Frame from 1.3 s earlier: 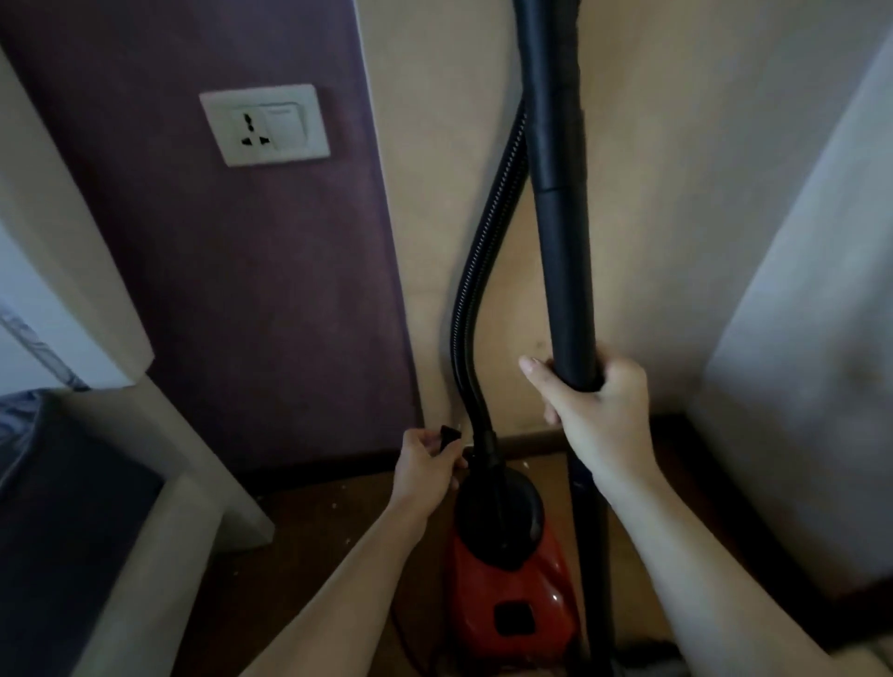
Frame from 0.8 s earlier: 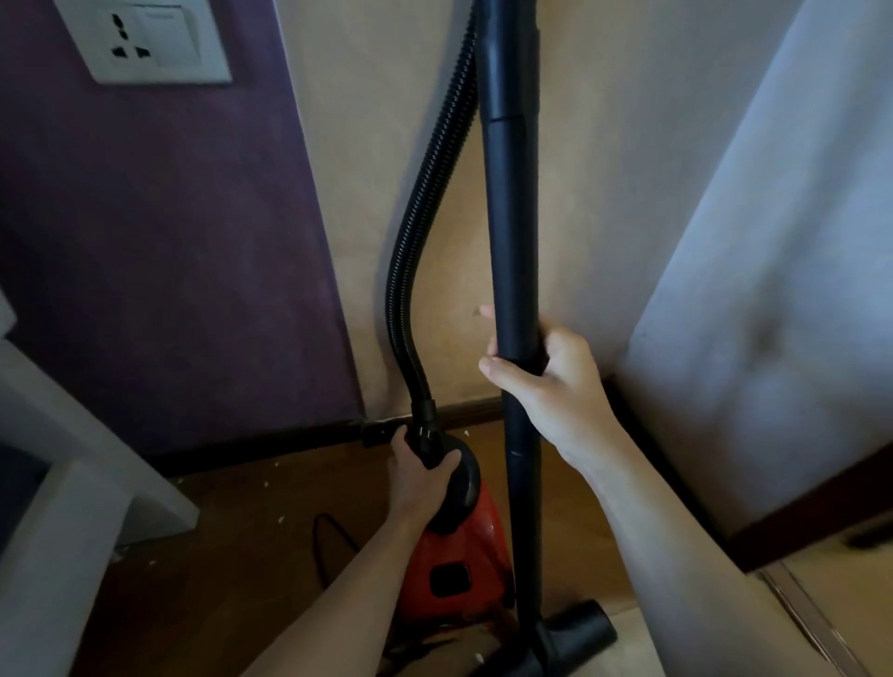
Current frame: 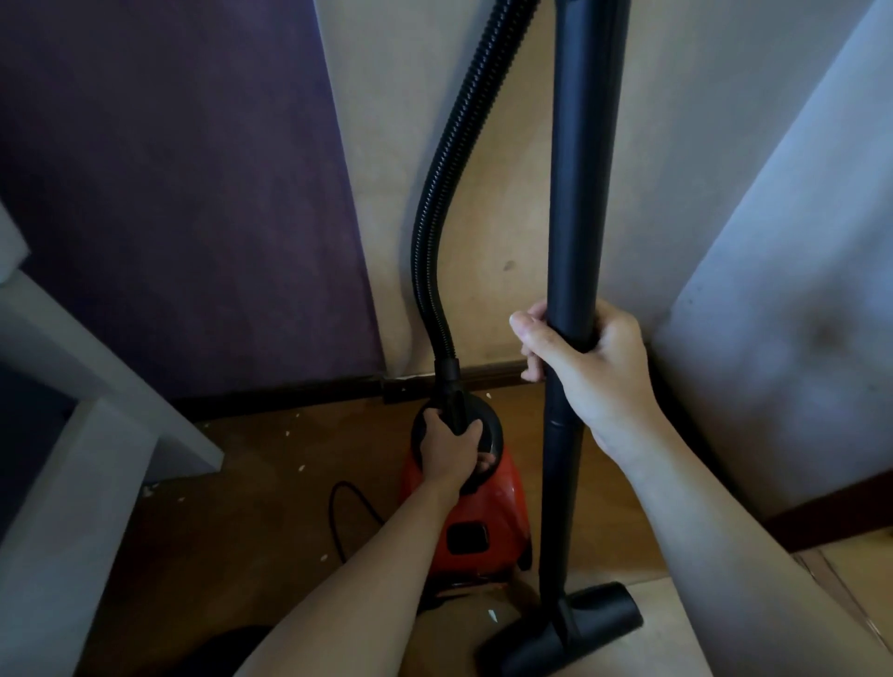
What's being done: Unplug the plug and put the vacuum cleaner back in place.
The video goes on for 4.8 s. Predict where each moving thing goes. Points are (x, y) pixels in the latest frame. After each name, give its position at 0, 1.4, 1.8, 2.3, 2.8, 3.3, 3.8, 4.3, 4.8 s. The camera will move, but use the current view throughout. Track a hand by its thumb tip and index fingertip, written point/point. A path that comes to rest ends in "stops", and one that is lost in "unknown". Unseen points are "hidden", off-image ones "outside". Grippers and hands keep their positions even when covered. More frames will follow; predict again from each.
red vacuum cleaner body: (469, 500) (130, 272) hidden hidden hidden hidden hidden hidden hidden
black vacuum wand with floor nozzle: (573, 300) outside hidden hidden hidden hidden hidden hidden hidden
left hand: (476, 424)/(455, 415) (357, 257)/(340, 252) unknown
right hand: (516, 321)/(525, 330) outside unknown

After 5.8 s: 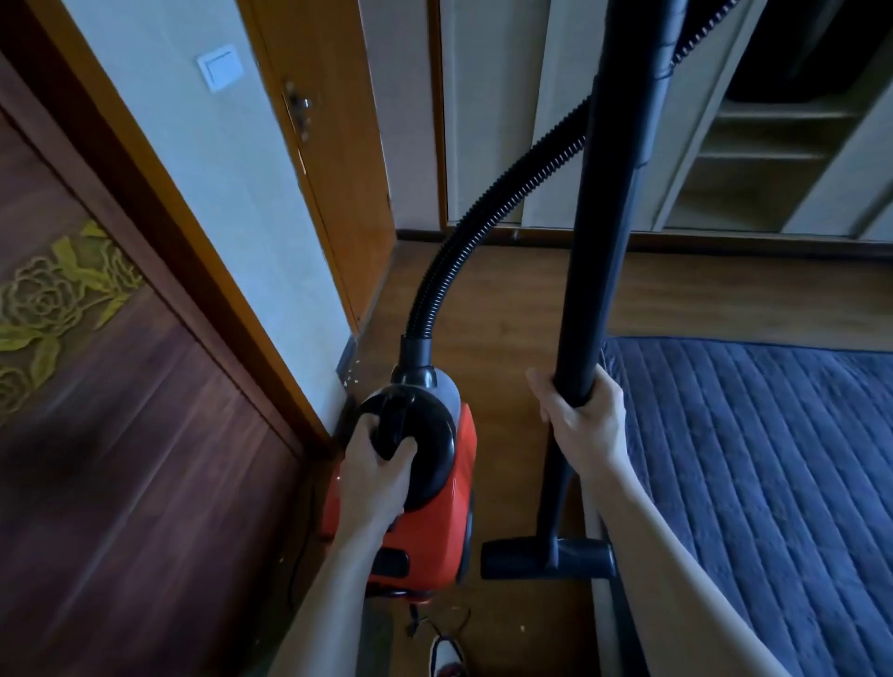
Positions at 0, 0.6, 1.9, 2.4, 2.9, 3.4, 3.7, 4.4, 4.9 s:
red vacuum cleaner body: (405, 489) (420, 342) (471, 140) (521, 117) (616, 99) (687, 93) (730, 89) (830, 89) outside
black vacuum wand with floor nozzle: (582, 332) (555, 236) (549, 88) (601, 77) (700, 63) (777, 73) (825, 72) outside outside
left hand: (411, 436)/(411, 431) (426, 301)/(416, 292) (478, 127)/(474, 116) (528, 109)/(528, 104) (623, 92)/(627, 84) (701, 78)/(700, 82) (744, 83)/(748, 78) (848, 86)/(849, 82) outside
right hand: (535, 375)/(555, 397) (520, 266)/(536, 283) (528, 111)/(535, 111) (580, 99)/(586, 91) (677, 84)/(685, 74) (747, 92)/(753, 89) (795, 88)/(796, 87) outside outside

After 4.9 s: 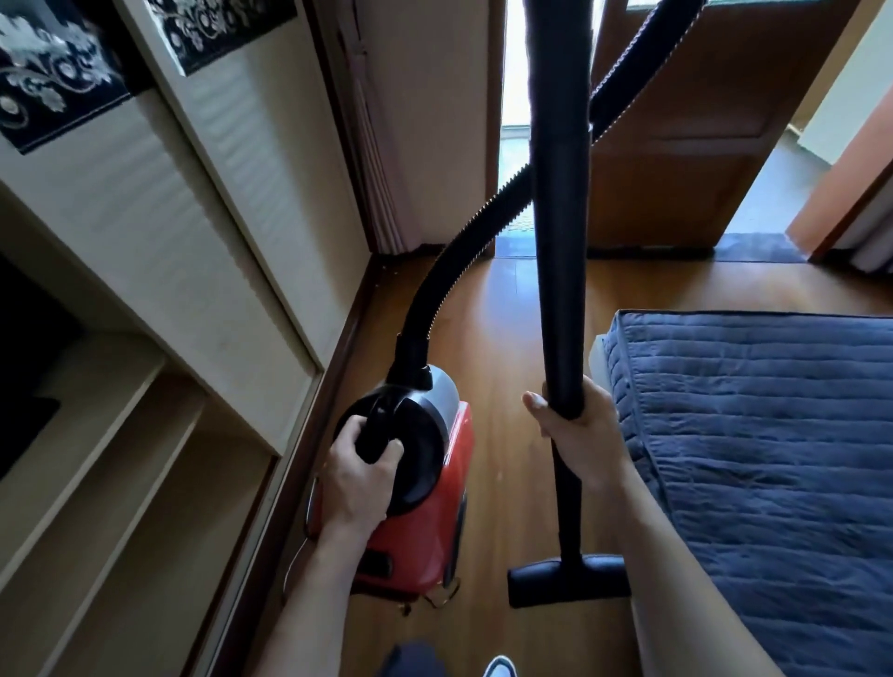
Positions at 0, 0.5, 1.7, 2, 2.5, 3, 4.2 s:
red vacuum cleaner body: (399, 489) (451, 335) (513, 135) (537, 110) (576, 91) (629, 71) (846, 79)
black vacuum wand with floor nozzle: (562, 342) (570, 243) (568, 86) (589, 65) (635, 57) (703, 44) outside
left hand: (393, 441)/(389, 448) (447, 304)/(446, 302) (512, 122)/(512, 118) (536, 95)/(534, 94) (583, 80)/(582, 77) (642, 65)/(643, 60) (859, 72)/(861, 68)
right hand: (529, 397)/(551, 414) (542, 281)/(556, 295) (554, 104)/(564, 115) (575, 87)/(584, 88) (619, 77)/(624, 74) (679, 56)/(681, 66) outside

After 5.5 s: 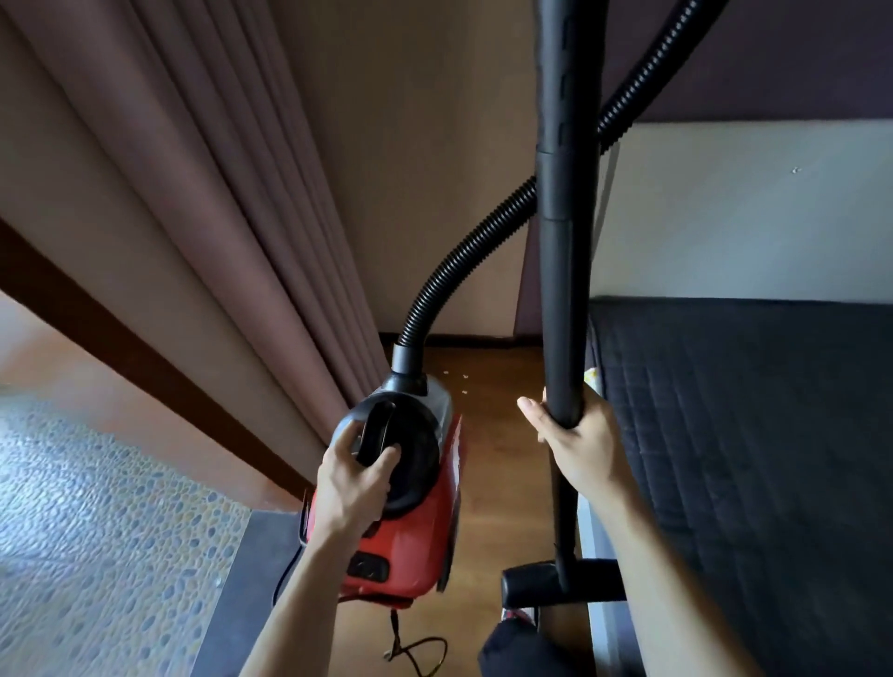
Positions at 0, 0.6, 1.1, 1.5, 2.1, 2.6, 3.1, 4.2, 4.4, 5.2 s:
red vacuum cleaner body: (391, 494) (423, 356) (401, 297) (405, 274) (419, 323) (439, 368) (458, 390) stops
black vacuum wand with floor nozzle: (564, 349) (546, 236) (527, 188) (522, 171) (505, 220) (492, 278) (486, 296) (487, 288) stops
left hand: (391, 449)/(384, 427) (417, 332)/(413, 323) (416, 279)/(405, 267) (416, 259)/(406, 251) (424, 305)/(413, 299) (443, 353)/(437, 349) (463, 367)/(453, 367) (472, 366)/(465, 365) stops
right hand: (520, 403)/(546, 424) (519, 273)/(540, 288) (499, 222)/(510, 226) (495, 204)/(504, 206) (485, 240)/(495, 252) (478, 293)/(484, 298) (474, 297)/(478, 301) (477, 290)/(479, 292) (474, 292)/(479, 295) (471, 293)/(473, 287)

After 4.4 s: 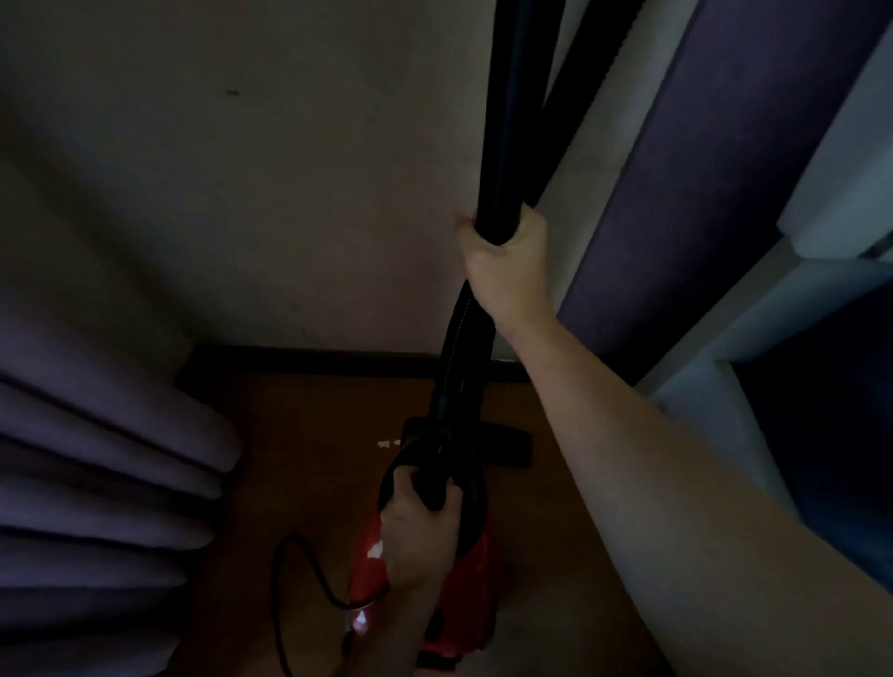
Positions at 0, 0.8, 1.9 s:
right hand: (462, 228)/(483, 237) (450, 228)/(460, 206) (458, 256)/(484, 228)

